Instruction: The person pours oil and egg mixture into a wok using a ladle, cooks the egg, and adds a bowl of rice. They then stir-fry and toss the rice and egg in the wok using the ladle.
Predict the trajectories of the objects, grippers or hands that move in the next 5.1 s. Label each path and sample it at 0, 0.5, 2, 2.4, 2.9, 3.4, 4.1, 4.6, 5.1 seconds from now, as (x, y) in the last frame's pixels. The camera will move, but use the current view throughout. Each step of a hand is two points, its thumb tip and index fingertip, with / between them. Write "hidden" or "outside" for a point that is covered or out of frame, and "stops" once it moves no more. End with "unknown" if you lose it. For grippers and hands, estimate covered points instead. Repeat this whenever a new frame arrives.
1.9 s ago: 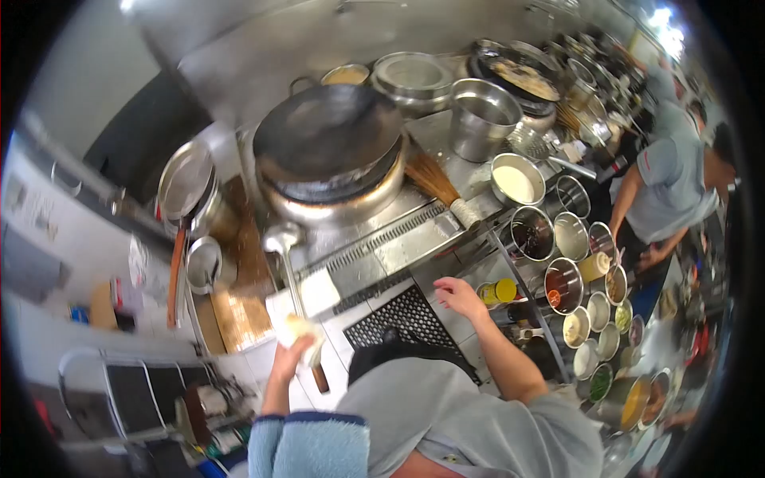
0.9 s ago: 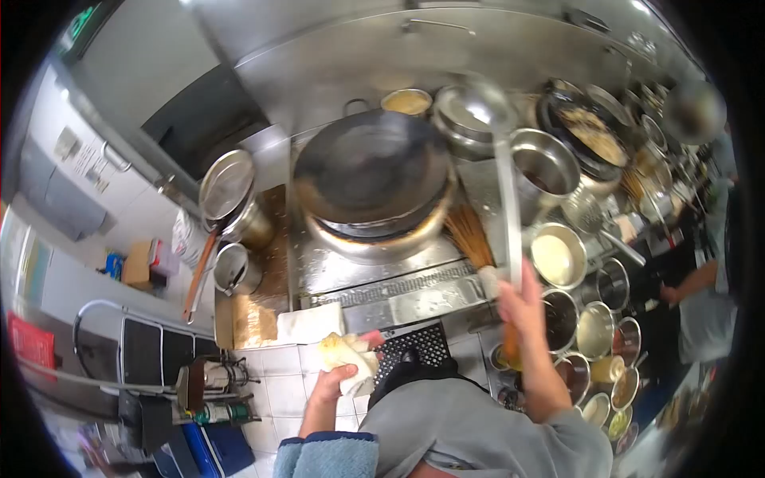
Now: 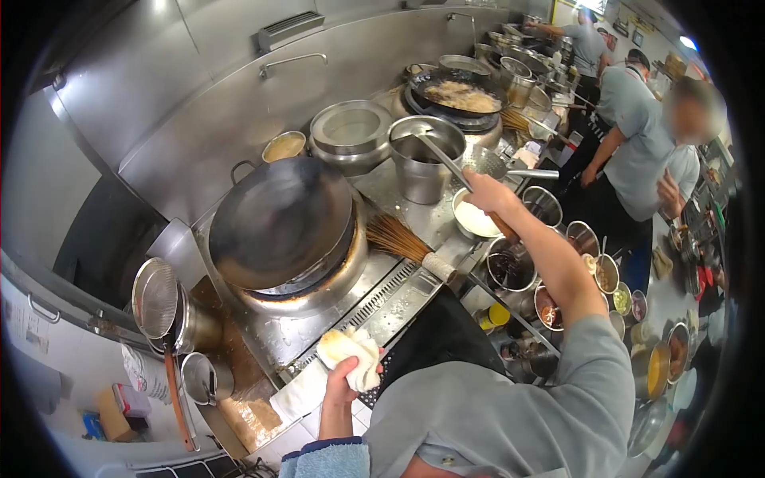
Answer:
steel ladle with wooden handle: (454, 170) (469, 156) (485, 149) (431, 191) (281, 240) (347, 205) (365, 238) (370, 224) (380, 224)
crumpled stained white cloth: (350, 355) (359, 347) hidden (357, 468) (389, 469) (340, 455) (306, 270) (367, 401) hidden
left hand: (352, 359)/(365, 340) (371, 353)/(357, 321) (373, 440)/(373, 438) (361, 463)/(361, 461) (381, 462)/(381, 460) (344, 452)/(348, 444) (305, 259)/(310, 257) (379, 403)/(376, 393) (388, 457)/(388, 455)
right hand: (468, 197)/(468, 179) (476, 171)/(478, 175) (506, 148)/(497, 153) (491, 190)/(462, 198) (299, 236)/(299, 236) (378, 199)/(368, 204) (390, 228)/(385, 229) (400, 218)/(392, 219) (413, 223)/(402, 225)

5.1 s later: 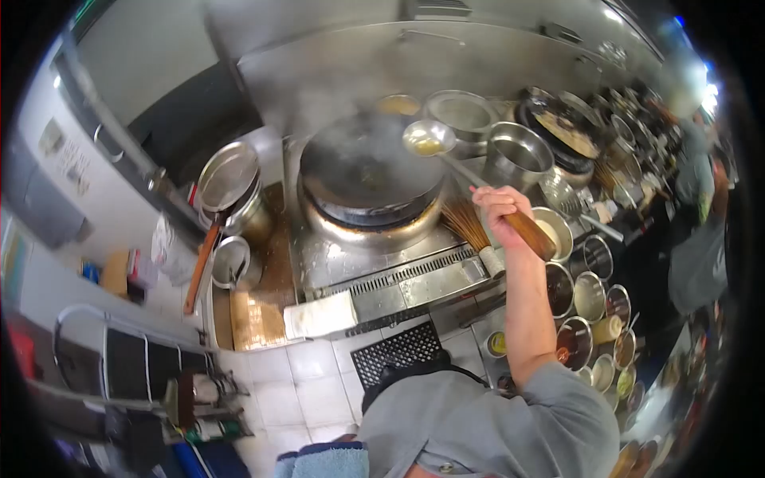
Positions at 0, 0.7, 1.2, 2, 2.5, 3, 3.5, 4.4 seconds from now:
steel ladle with wooden handle: (475, 180) (559, 178) (560, 210) (517, 184) (459, 203) (451, 197) (439, 166) (453, 204)
crumpled stained white cloth: hidden hidden hidden hidden hidden hidden (339, 412) (332, 428)
right hand: (501, 191)/(491, 190) (568, 191)/(562, 187) (554, 238)/(558, 213) (523, 194)/(514, 192) (461, 232)/(457, 207) (488, 225)/(465, 198) (448, 192)/(447, 174) (452, 231)/(452, 219)

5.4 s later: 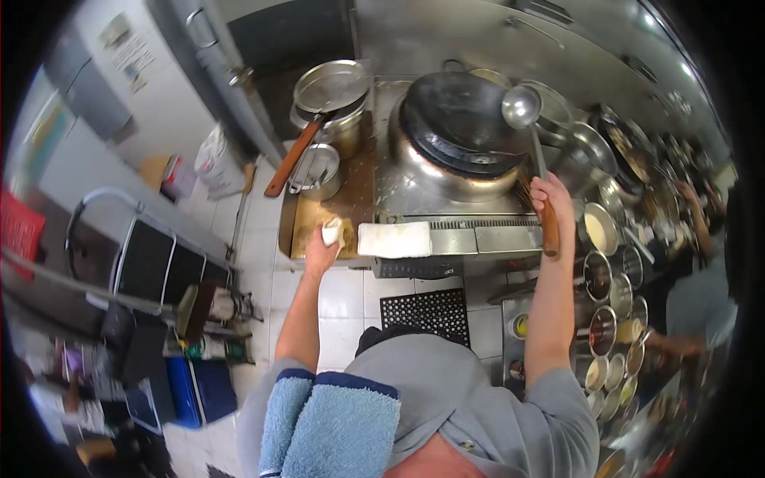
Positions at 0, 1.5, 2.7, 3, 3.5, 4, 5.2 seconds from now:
steel ladle with wooden handle: (540, 161) outside outside outside outside outside hidden
steel bowl of rice with minced toppings: hidden outside outside outside outside outside (586, 463)
left hand: (335, 243)/(322, 226) outside outside outside outside outside (580, 448)/(580, 448)
right hand: (537, 175)/(539, 177) outside outside outside outside outside unknown

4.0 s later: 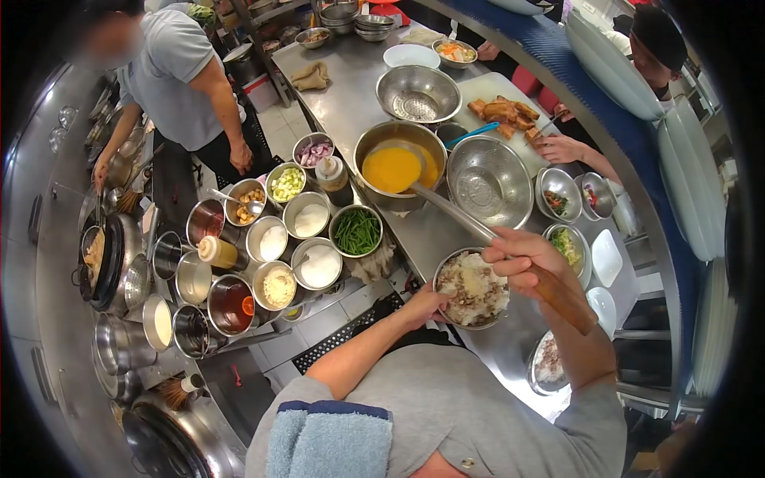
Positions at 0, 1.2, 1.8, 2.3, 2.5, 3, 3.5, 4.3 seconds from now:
steel ladle with wooden handle: (466, 221) (518, 215) (516, 185) (564, 178) (554, 200) (377, 459) outside (144, 436)
steel bowl of rice with minced toppings: (471, 288) (380, 275) (380, 238) (421, 147) (421, 147) (288, 269) (163, 436) outside
left hand: (446, 303)/(454, 282) (359, 309)/(364, 282) (353, 266)/(361, 260) (402, 170)/(411, 158) (407, 174)/(414, 158) (295, 300)/(296, 278) (183, 440)/(176, 425) outside
right hand: (500, 236)/(500, 241) (551, 218)/(550, 230) (577, 204)/(567, 216) (628, 199)/(632, 222) (640, 246)/(598, 211) outside outside (153, 443)/(150, 442)

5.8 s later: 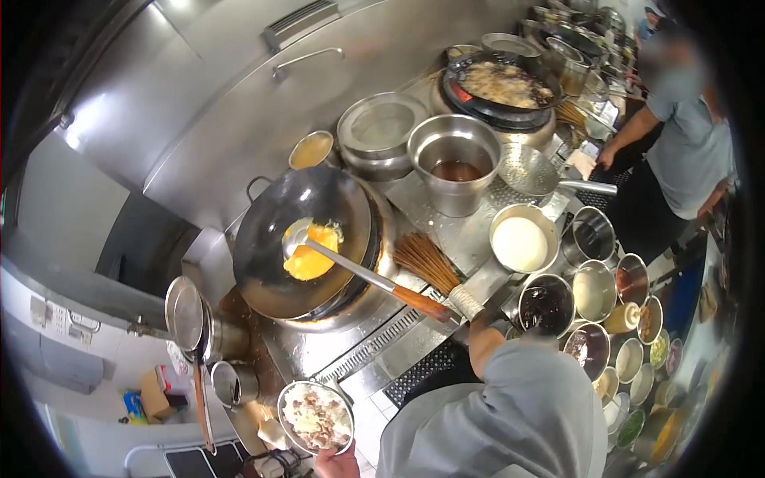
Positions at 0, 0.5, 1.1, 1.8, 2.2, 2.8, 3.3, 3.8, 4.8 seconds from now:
steel ladle with wooden handle: (362, 274) (362, 274) (362, 274) (362, 274) (357, 274) (350, 280) (341, 274) (360, 278) (360, 276)
steel bowl of rice with minced toppings: (316, 417) (321, 413) (317, 418) (318, 414) (313, 400) (314, 410) (314, 410) (311, 407) (311, 403)
left hand: (339, 441)/(335, 435) (349, 443)/(340, 436) (331, 449)/(322, 428) (331, 440)/(322, 420) (318, 433)/(315, 408) (320, 440)/(316, 422) (327, 441)/(316, 422) (321, 438)/(316, 418) (324, 430)/(315, 412)
right hand: (469, 312)/(472, 312) (462, 310)/(466, 311) (461, 308)/(466, 310) (446, 353)/(449, 350) (386, 309)/(378, 296) (371, 312)/(375, 311) (367, 303)/(367, 306) (384, 312)/(384, 309) (373, 296)/(376, 301)

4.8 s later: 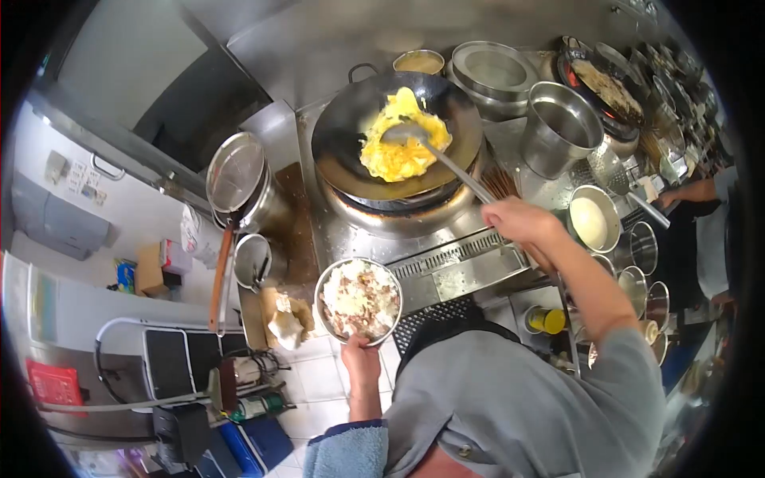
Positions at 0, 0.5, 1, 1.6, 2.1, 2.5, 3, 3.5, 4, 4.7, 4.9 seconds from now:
steel ladle with wooden handle: (466, 180) (446, 161) (464, 177) (446, 161) (468, 185) (460, 187) (445, 162) (452, 149) (448, 171) (448, 169) (457, 154)
steel bowl of rice with minced toppings: (359, 301) (363, 297) (361, 302) (362, 301) (364, 304) (366, 305) (368, 302) (366, 310) (360, 319) (365, 307) (372, 308)
left hand: (364, 335)/(356, 313) (370, 336)/(365, 313) (365, 339)/(360, 315) (362, 340)/(363, 321) (365, 340)/(363, 319) (368, 342)/(359, 320) (368, 341)/(365, 321) (367, 348)/(361, 327) (358, 357)/(348, 335) (368, 345)/(359, 324) (378, 345)/(375, 324)
right hand: (478, 203)/(477, 209) (467, 194)/(463, 200) (479, 210)/(476, 213) (463, 200)/(461, 201) (487, 221)/(485, 226) (486, 218)/(482, 223) (471, 197)/(469, 204) (472, 179)/(467, 181) (476, 203)/(476, 205) (482, 202)/(481, 206) (480, 188)/(479, 193)

